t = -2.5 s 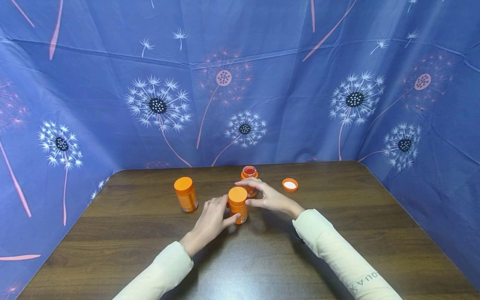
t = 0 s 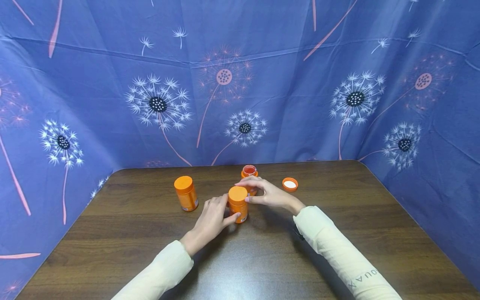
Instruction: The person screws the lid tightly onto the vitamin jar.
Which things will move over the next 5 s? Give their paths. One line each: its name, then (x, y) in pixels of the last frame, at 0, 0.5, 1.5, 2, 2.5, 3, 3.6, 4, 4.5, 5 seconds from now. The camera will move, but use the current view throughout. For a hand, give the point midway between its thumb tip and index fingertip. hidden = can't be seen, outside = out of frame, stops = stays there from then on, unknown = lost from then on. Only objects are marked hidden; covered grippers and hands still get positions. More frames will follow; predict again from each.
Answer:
orange vitamin jar: (239, 210) (239, 210) (239, 210) (239, 210) (239, 210) (239, 210) (239, 209) (236, 207) (229, 203) (221, 199)
orange screw lid: (238, 194) (238, 194) (237, 194) (238, 195) (237, 194) (238, 194) (237, 193) (236, 192) (228, 189) (219, 186)
left hand: (240, 209) (240, 209) (240, 209) (240, 209) (240, 209) (240, 209) (239, 208) (236, 209) (229, 205) (221, 202)
right hand: (245, 194) (245, 197) (245, 194) (245, 195) (244, 196) (244, 196) (244, 195) (247, 191) (261, 182) (277, 178)

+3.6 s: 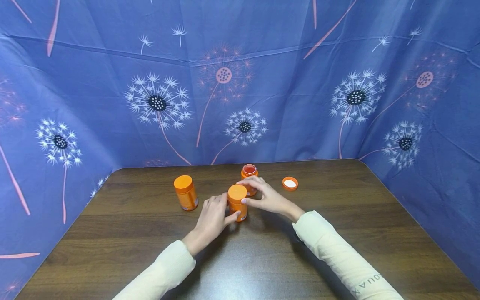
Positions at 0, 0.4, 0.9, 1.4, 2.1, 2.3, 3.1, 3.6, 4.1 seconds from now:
orange vitamin jar: (239, 208) (236, 206) (229, 202) (221, 199) (214, 197) stops
orange screw lid: (237, 193) (235, 191) (227, 188) (219, 185) (212, 183) stops
left hand: (239, 208) (236, 208) (229, 204) (221, 201) (214, 200) (213, 200) (210, 194) (210, 184) (220, 180)
right hand: (244, 194) (247, 190) (261, 181) (277, 177) (290, 180) (293, 182) stops

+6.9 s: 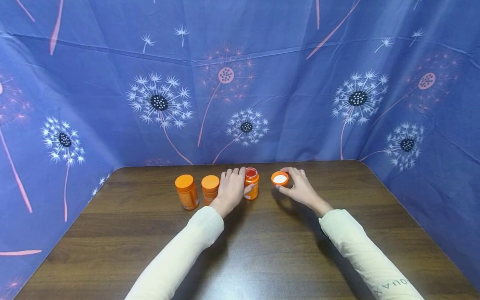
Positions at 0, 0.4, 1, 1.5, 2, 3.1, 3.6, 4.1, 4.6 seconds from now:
orange vitamin jar: (252, 184) (253, 188) (254, 194) (253, 199) (252, 201) stops
orange screw lid: (280, 178) (278, 179) (274, 182) (272, 185) (269, 187) (267, 187) (265, 186) (262, 185) (256, 186)
left hand: (253, 178) (254, 183) (254, 189) (254, 193) (253, 196) (251, 203) stops
right hand: (284, 181) (281, 181) (279, 184) (275, 187) (272, 189) (270, 190) (269, 188) (266, 187) (261, 187)

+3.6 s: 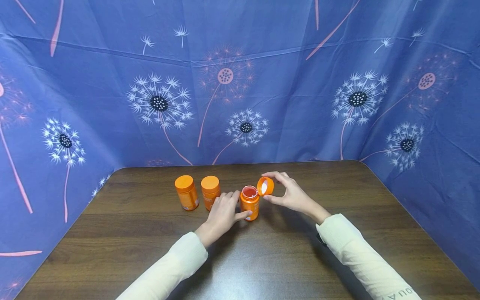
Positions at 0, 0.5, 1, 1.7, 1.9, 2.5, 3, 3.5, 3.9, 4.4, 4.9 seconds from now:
orange screw lid: (265, 187) (261, 185) (256, 187) (254, 187) (253, 189) stops
right hand: (268, 188) (265, 187) (261, 188) (258, 190) stops

